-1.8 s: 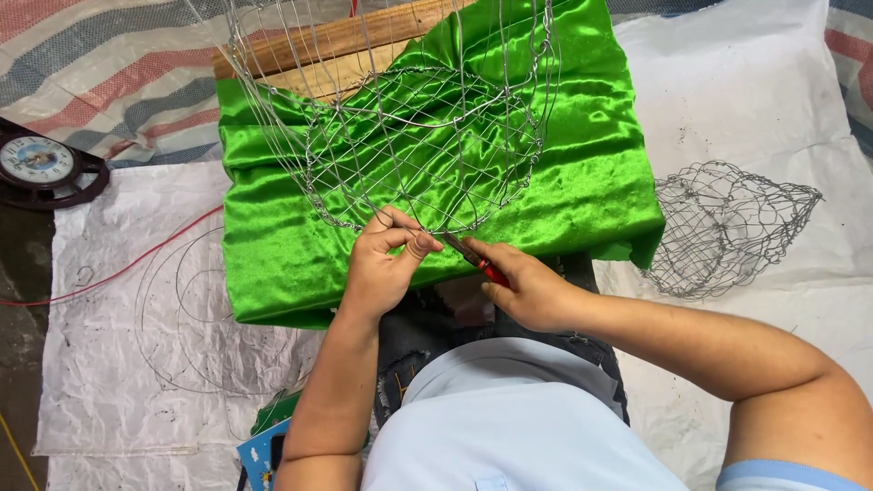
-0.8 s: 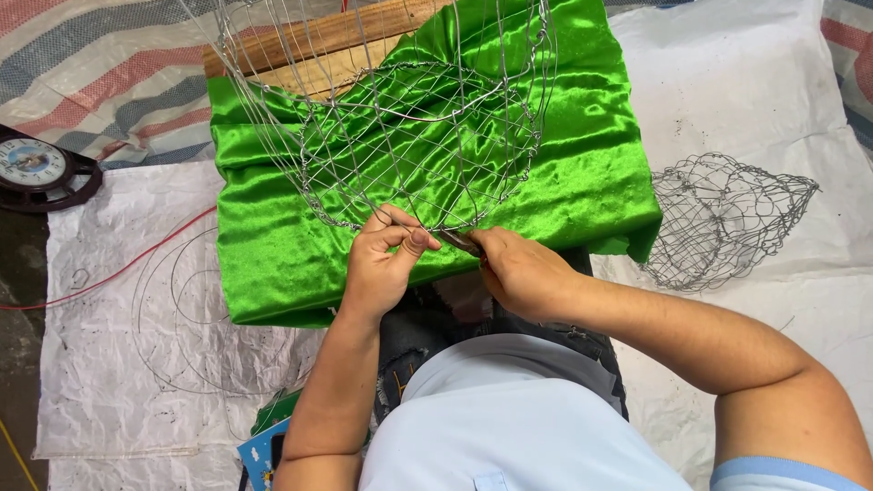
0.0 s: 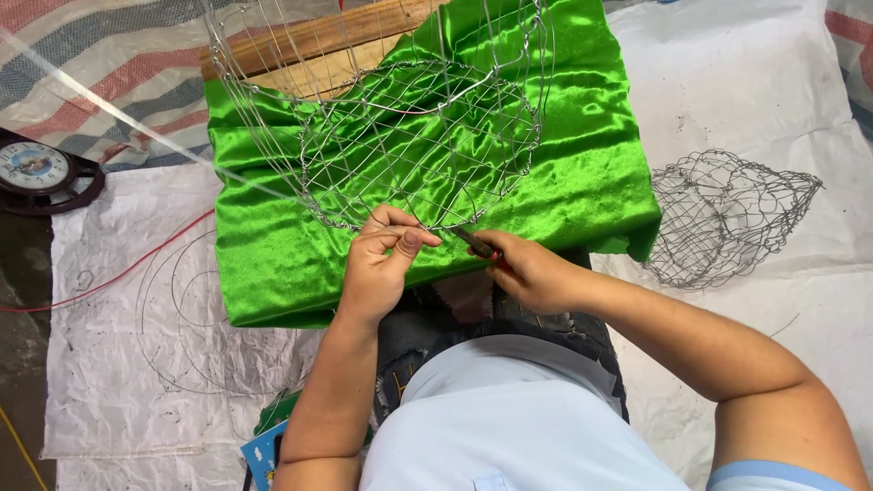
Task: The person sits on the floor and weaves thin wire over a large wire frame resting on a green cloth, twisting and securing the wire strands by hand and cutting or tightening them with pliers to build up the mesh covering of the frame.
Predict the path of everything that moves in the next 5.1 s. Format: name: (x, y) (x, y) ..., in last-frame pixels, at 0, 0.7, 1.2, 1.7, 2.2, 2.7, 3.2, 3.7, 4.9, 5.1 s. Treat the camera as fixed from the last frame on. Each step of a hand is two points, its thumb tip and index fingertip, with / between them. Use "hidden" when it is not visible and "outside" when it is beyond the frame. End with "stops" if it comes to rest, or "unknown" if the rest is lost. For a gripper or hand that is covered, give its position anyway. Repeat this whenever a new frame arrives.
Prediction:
red-handled pliers: (486, 250) (475, 261) (474, 260) (471, 259) (485, 267) (489, 289) (479, 293) (474, 289) (509, 256) (524, 218)
large wire basket frame: (398, 102) (401, 101) (398, 102) (393, 105) (401, 104) (397, 117) (400, 127) (400, 127) (403, 102) (402, 68)
long silver wire strand: (177, 150) (195, 145) (197, 149) (194, 154) (210, 151) (175, 191) (398, 289) (281, 420) hidden hidden
left hand: (419, 232)/(438, 242) (418, 229)/(440, 244) (418, 230)/(440, 245) (418, 230)/(440, 244) (418, 228)/(438, 244) (419, 252)/(436, 259) (410, 276)/(411, 275) (416, 279)/(420, 280) (438, 222)/(443, 213) (466, 192)/(454, 186)
right hand: (492, 271)/(472, 237) (473, 277)/(455, 249) (465, 275)/(455, 264) (453, 271)/(455, 257) (471, 287)/(463, 259) (478, 304)/(465, 292) (468, 308)/(461, 300) (458, 299)/(459, 281) (512, 282)/(492, 252) (532, 236)/(509, 193)

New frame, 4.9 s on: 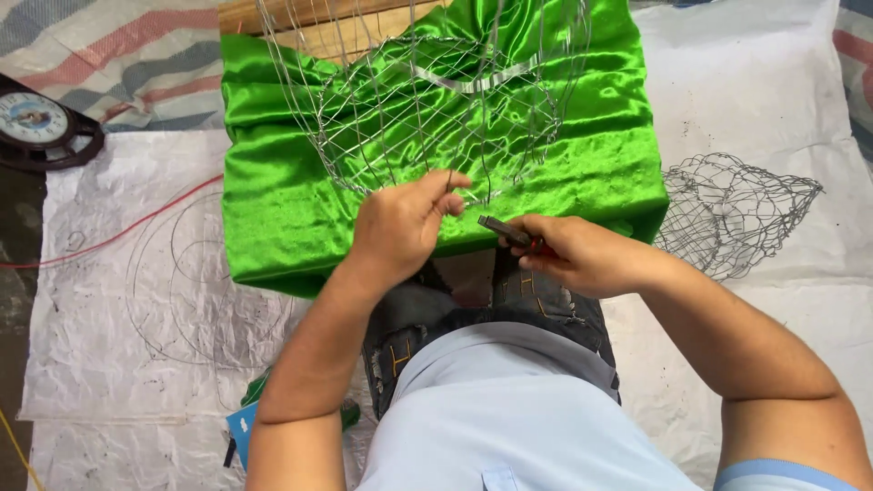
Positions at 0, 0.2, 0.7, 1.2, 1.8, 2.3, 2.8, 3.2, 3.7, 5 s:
red-handled pliers: (521, 239) (542, 197) (539, 94) (539, 99) (531, 100) (550, 76) (546, 73) (547, 71) (540, 68) outside
large wire basket frame: (430, 82) (435, 45) outside outside outside outside outside outside outside outside
left hand: (461, 194)/(465, 187) (497, 159)/(484, 154) (512, 16)/(503, 32) (530, 21)/(516, 34) (534, 7)/(525, 24) (494, 42)/(498, 18) (496, 63)/(486, 67) (501, 58)/(486, 69) (494, 57)/(486, 67) (523, 73)/(499, 72)
right hand: (523, 263)/(504, 235) (549, 216)/(530, 172) (558, 123)/(534, 62) (549, 128)/(534, 63) (535, 109)/(534, 62) (557, 104)/(543, 34) (554, 111)/(539, 61) (559, 102)/(547, 52) (560, 68)/(559, 35) (570, 39)/outside

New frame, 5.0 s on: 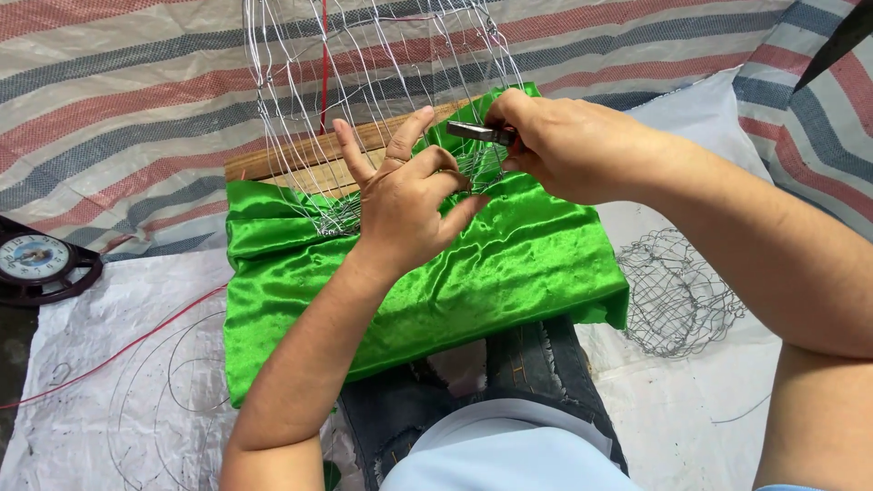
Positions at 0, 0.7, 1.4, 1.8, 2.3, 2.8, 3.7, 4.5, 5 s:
red-handled pliers: (499, 135) (477, 162) (622, 233) (581, 243) (561, 232) (557, 254) stops
large wire basket frame: (386, 98) (381, 107) (403, 162) (405, 178) (405, 188) (411, 192) (403, 195) (403, 177) (406, 163)
long silver wire strand: hidden hidden outside (649, 73) (660, 160) (671, 237) (461, 155) (431, 171) hidden
left hand: (484, 189)/(465, 189) (476, 202)/(460, 219) (474, 293)/(467, 292) (474, 311)/(473, 303) (472, 313)/(471, 308) (470, 315)/(468, 313) (459, 302)/(437, 281) (456, 283)/(453, 262) (447, 261)/(447, 241)
right hand: (518, 163)/(507, 127) (493, 189)/(500, 154) (613, 249)/(620, 211) (570, 229)/(579, 211) (548, 223)/(563, 211) (603, 239)/(564, 217) (453, 190)/(436, 184) (421, 99)/(417, 137) unknown

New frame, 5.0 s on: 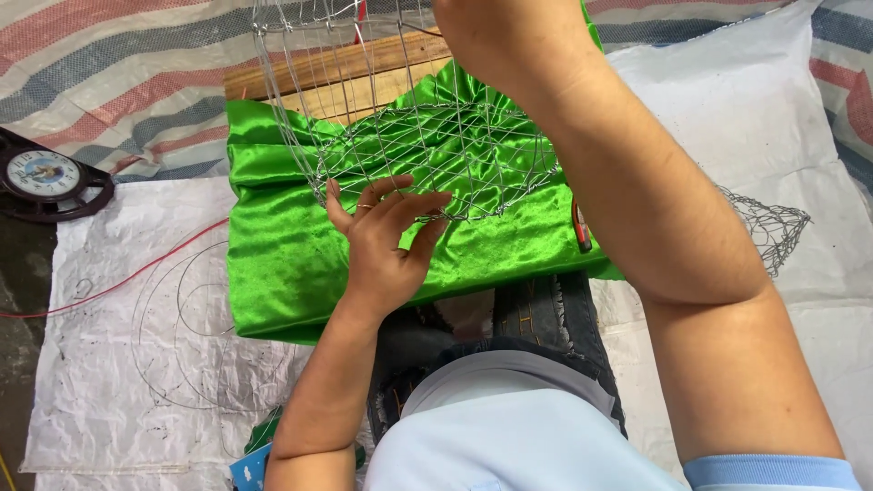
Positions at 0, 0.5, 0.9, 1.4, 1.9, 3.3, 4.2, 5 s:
red-handled pliers: (581, 225) (581, 225) (581, 225) (587, 204) (545, 325) (507, 273) (505, 312) (517, 308)
large wire basket frame: (409, 98) (398, 81) (413, 66) (411, 62) (415, 63) (429, 88) (427, 99) (441, 125)
left hand: (451, 216)/(452, 194) (468, 201)/(429, 156) (469, 183)/(413, 126) (473, 173)/(406, 109) (441, 160)/(437, 124) (461, 209)/(465, 169) (456, 225)/(460, 185) (484, 246)/(503, 229)

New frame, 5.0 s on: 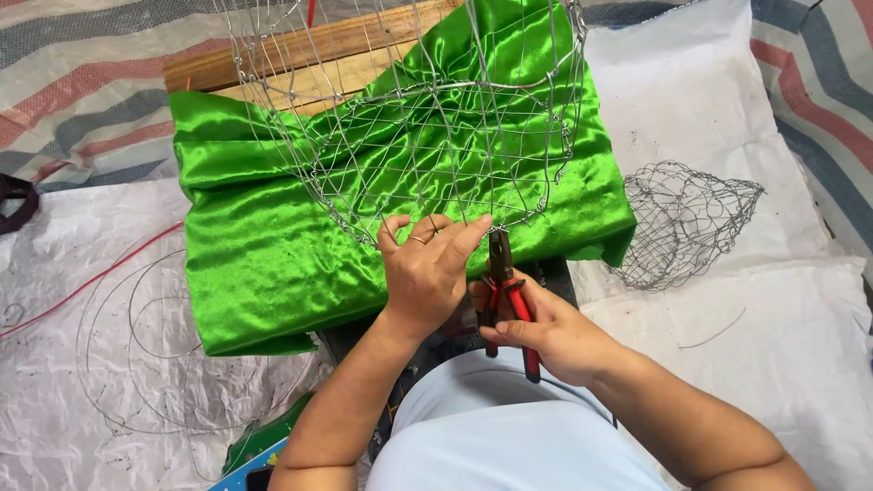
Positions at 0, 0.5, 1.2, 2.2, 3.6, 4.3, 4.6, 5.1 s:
red-handled pliers: (506, 295) (514, 309) (527, 304) (511, 289) (513, 252) (522, 256) (515, 248) (513, 241)
large wire basket frame: (423, 109) (432, 117) (436, 122) (426, 103) (431, 88) (438, 80) stops
long silver wire strand: hidden hidden hidden (302, 41) (316, 61) (307, 60) (306, 64) (304, 67)
left hand: (472, 234)/(492, 215) (480, 247)/(511, 229) (486, 250)/(519, 232) (475, 230)/(497, 202) (467, 217)/(477, 187) (475, 208)/(477, 181) (473, 210)/(470, 197) (469, 203)/(457, 209)
right hand: (498, 329)/(490, 268) (520, 340)/(491, 294) (532, 335)/(506, 297) (499, 291)/(487, 298) (516, 269)/(507, 233) (522, 276)/(500, 239) (510, 271)/(502, 228) (509, 256)/(503, 224)

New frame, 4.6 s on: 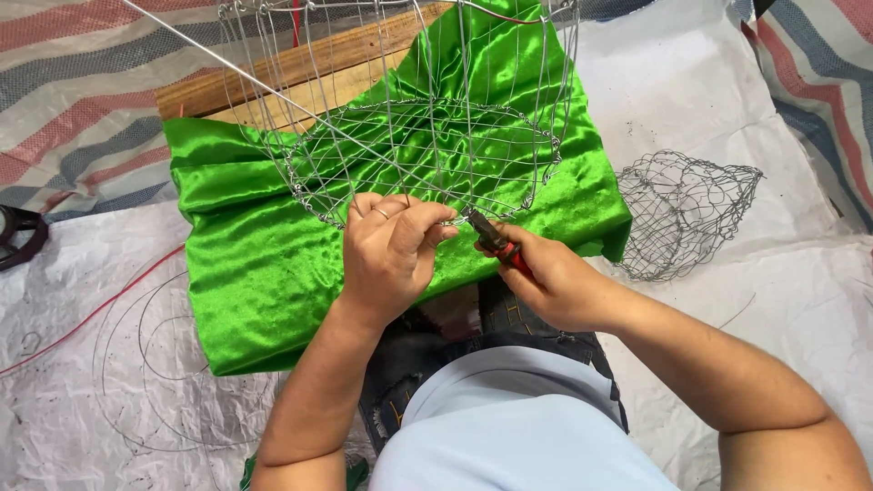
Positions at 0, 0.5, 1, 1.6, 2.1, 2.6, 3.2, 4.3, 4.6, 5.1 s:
red-handled pliers: (507, 254) (504, 247) (493, 242) (529, 293) (523, 283) (507, 269) (508, 248) (519, 254) (514, 231) (538, 172)
large wire basket frame: (412, 98) (405, 99) (404, 99) (406, 109) (409, 118) (419, 118) (425, 105) (427, 96) (427, 89) (424, 55)
long silver wire strand: (280, 95) (277, 99) (281, 95) (238, 117) (244, 125) (263, 120) (306, 94) (316, 91) (341, 82) (416, 39)
left hand: (456, 222)/(452, 209) (450, 216)/(439, 223) (444, 207)/(430, 222) (445, 239)/(430, 222) (449, 248)/(436, 232) (448, 244)/(440, 245) (457, 217)/(451, 228) (456, 208)/(451, 220) (458, 193)/(458, 207) (485, 137)/(479, 149)
right hand: (504, 277)/(494, 235) (501, 262)/(493, 231) (489, 243)/(485, 220) (525, 314)/(490, 303) (525, 300)/(505, 293) (512, 298)/(493, 266) (505, 265)/(498, 232) (515, 274)/(504, 226) (521, 241)/(517, 211) (556, 168)/(565, 141)

